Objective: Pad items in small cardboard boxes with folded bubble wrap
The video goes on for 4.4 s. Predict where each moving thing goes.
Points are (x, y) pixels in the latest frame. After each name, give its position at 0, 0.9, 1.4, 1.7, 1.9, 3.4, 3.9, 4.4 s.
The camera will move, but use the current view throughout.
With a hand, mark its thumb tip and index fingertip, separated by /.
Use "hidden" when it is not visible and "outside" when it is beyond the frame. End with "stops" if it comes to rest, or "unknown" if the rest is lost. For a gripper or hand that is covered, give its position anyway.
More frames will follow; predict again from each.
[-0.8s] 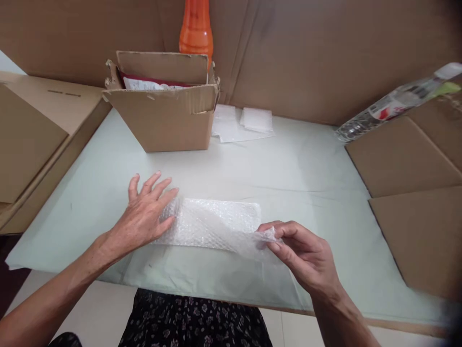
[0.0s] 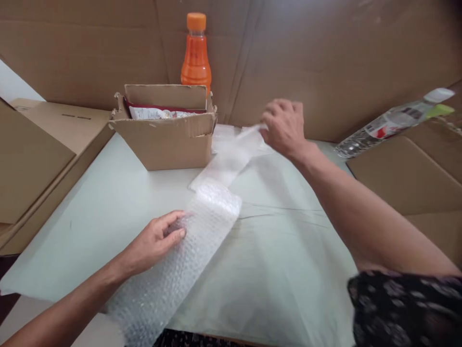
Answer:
cardboard box with snack bags: (167, 128) (167, 128) (167, 128) (167, 128) (167, 128) (166, 185) (163, 202) (162, 195)
wide bubble wrap sheet: (184, 255) (187, 254) (189, 216) (190, 229) (191, 224) hidden (135, 195) (127, 201)
left hand: (188, 228)/(193, 217) (164, 270)/(177, 256) (178, 233)/(171, 204) (178, 249)/(188, 233) (178, 236)/(185, 221) (128, 219)/(143, 214) (105, 238)/(112, 241) (95, 231)/(26, 212)
right hand: (258, 124)/(264, 122) (207, 234)/(201, 230) (199, 252)/(195, 241) (202, 242)/(196, 240) (201, 248)/(196, 238) unknown

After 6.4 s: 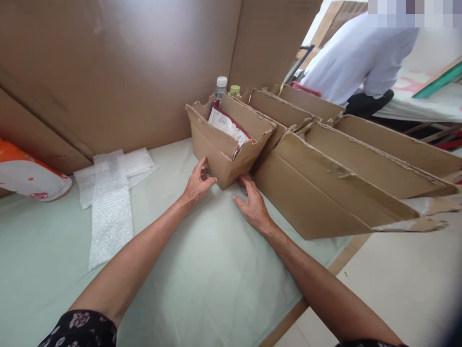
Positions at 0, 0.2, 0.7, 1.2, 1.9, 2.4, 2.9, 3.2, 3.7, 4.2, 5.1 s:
cardboard box with white carton: outside outside outside outside outside outside outside outside (99, 280) (19, 324) outside
left hand: (216, 178)/(207, 156) (216, 174)/(208, 155) (204, 214)/(209, 198) (70, 313)/(83, 292) (57, 303)/(69, 287) outside unknown
right hand: (233, 194)/(235, 176) (235, 193)/(238, 176) (234, 191)/(236, 181) (166, 232)/(153, 228) (102, 148)/(104, 138) (102, 200)/(97, 186) (116, 236)/(117, 228) (87, 271)/(77, 264) (8, 310)/outside unknown

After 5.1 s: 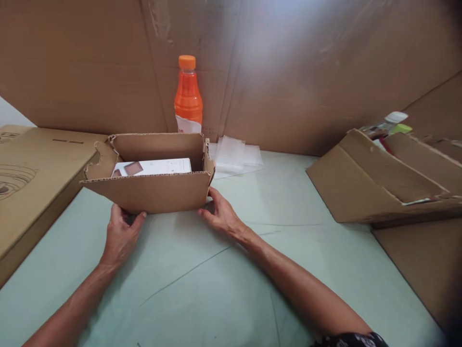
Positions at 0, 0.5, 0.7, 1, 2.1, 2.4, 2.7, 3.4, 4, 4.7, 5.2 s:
long bubble wrap strip: (230, 154) (229, 156) (231, 163) (234, 200) (252, 248) (263, 269) (266, 273) (257, 296) (241, 308) (217, 290) (210, 147)
right hand: (200, 213)/(199, 188) (238, 157)/(245, 152) (242, 169)/(244, 163) (251, 229)/(252, 209) (254, 303)/(245, 290) (266, 307)/(257, 293) (258, 307)/(247, 293) (258, 319)/(250, 299) (252, 311)/(241, 285) (237, 275)/(222, 256) (210, 143)/(205, 132)

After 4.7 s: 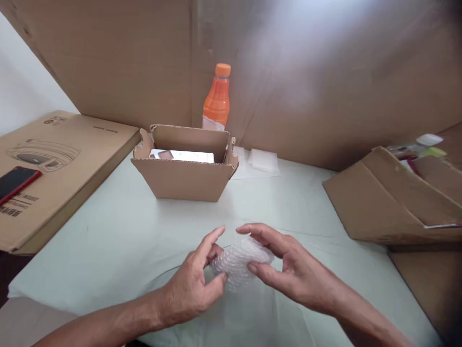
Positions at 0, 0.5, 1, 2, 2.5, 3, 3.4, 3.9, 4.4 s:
cardboard box with white carton: (186, 166) (186, 164) (186, 164) (287, 269) (360, 306) outside outside outside outside
long bubble wrap strip: (242, 262) (238, 148) (300, 175) hidden hidden hidden hidden hidden hidden
left hand: (223, 274)/(224, 228) (170, 163)/(170, 133) (171, 164)/(174, 138) (223, 293)/(224, 266) (273, 306)/(269, 273) outside outside/(427, 336) (194, 259)/(197, 243) (170, 262)/(176, 248)
right hand: (253, 260)/(240, 243) (239, 143)/(235, 134) (222, 164)/(222, 164) (342, 316)/(331, 308) outside/(365, 317) outside outside outside outside

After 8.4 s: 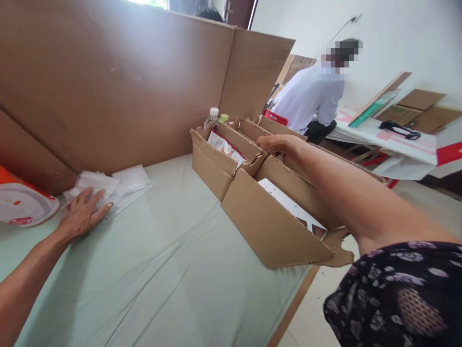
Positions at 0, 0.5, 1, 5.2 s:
folded bubble wrap pad: hidden (246, 121) (115, 178) (84, 179)
left hand: (107, 203)/(101, 192) (131, 190)/(121, 166) (107, 186)/(109, 170) (137, 211)/(131, 200)
right hand: (254, 156)/(252, 156) (257, 129)/(260, 134) (280, 154)/(291, 165) unknown

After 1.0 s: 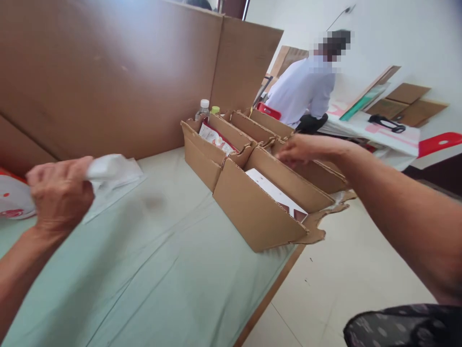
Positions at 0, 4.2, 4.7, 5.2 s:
folded bubble wrap pad: (107, 169) (76, 171) stops
folded bubble wrap pad: hidden (132, 197) (136, 194) (90, 251)
left hand: (99, 176)/(100, 160) (132, 202)/(125, 192) (134, 202)/(128, 190) (92, 261)/(103, 241)

